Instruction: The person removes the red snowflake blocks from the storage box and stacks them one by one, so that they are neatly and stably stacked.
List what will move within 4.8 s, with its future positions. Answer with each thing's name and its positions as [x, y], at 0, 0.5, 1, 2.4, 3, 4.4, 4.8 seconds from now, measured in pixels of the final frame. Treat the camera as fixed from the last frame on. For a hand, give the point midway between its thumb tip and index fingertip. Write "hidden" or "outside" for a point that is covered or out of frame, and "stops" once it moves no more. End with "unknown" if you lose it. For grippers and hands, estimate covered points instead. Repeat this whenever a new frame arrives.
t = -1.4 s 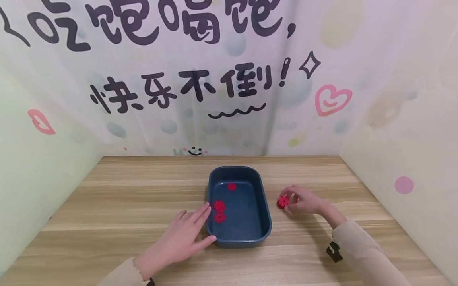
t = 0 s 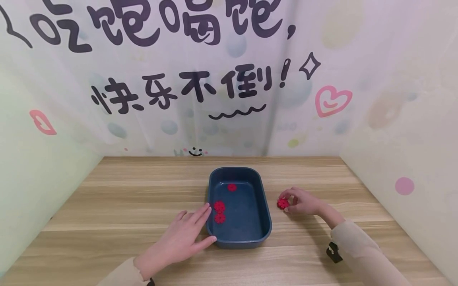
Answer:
right hand: [282, 205] [282, 204] [279, 193] [230, 169] [230, 185] [230, 189] [228, 190]

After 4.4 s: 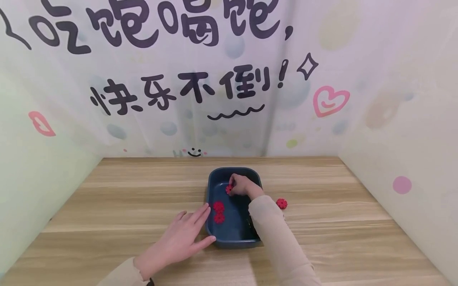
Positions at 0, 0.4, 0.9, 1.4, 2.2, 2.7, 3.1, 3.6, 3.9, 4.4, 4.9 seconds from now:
red snowflake block: [229, 190] [229, 189] [230, 190] [229, 183] [235, 173] [242, 178] [250, 179] [264, 181] [272, 184] [280, 192] [283, 198]
right hand: [229, 189] [227, 190] [228, 191] [226, 185] [233, 177] [240, 181] [247, 182] [261, 183] [270, 186] [277, 194] [281, 200]

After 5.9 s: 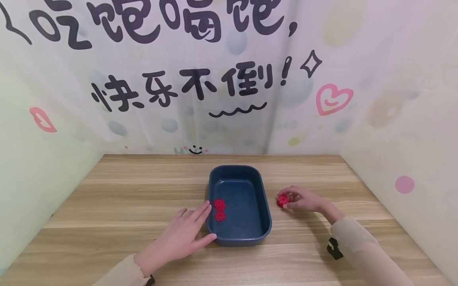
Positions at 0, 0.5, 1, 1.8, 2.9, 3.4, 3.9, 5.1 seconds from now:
right hand: [280, 201] [280, 202] [280, 202] [281, 201] [259, 166] [229, 175] [218, 197] [218, 204]

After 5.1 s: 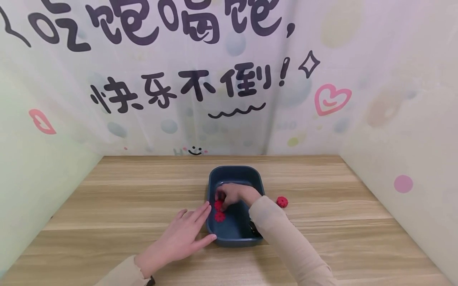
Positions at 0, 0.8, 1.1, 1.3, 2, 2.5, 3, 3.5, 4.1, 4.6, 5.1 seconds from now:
red snowflake block: [218, 204] [218, 204] [218, 205] [218, 206] [218, 207] [217, 207] [217, 208] [217, 209] [219, 199] [231, 183] [255, 181]
right hand: [218, 204] [216, 205] [217, 205] [217, 206] [217, 206] [217, 207] [218, 207] [217, 208] [219, 198] [231, 184] [254, 183]

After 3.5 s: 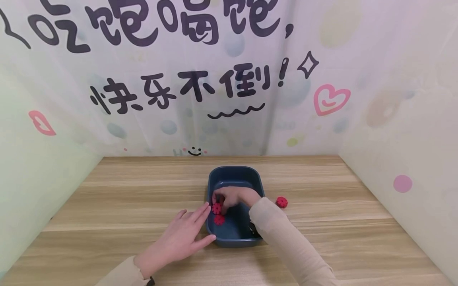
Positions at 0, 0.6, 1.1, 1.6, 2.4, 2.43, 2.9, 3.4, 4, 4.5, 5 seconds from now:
red snowflake block: [217, 209] [219, 199] [231, 183] [254, 181] [282, 190] [283, 191] [283, 199] stops
right hand: [217, 208] [219, 199] [231, 184] [254, 183] [283, 192] [283, 192] [284, 200] stops

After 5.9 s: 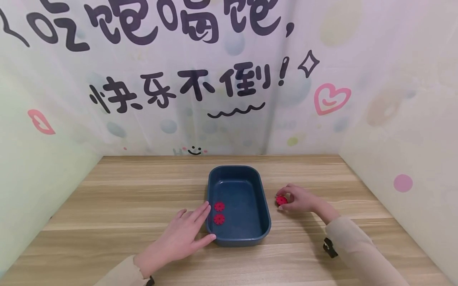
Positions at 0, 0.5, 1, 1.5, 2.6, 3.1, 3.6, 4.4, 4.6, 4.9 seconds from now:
right hand: [277, 203] [278, 203] [279, 202] [279, 203] [280, 203] [279, 203] [283, 187] [247, 171] [237, 172] [226, 177]

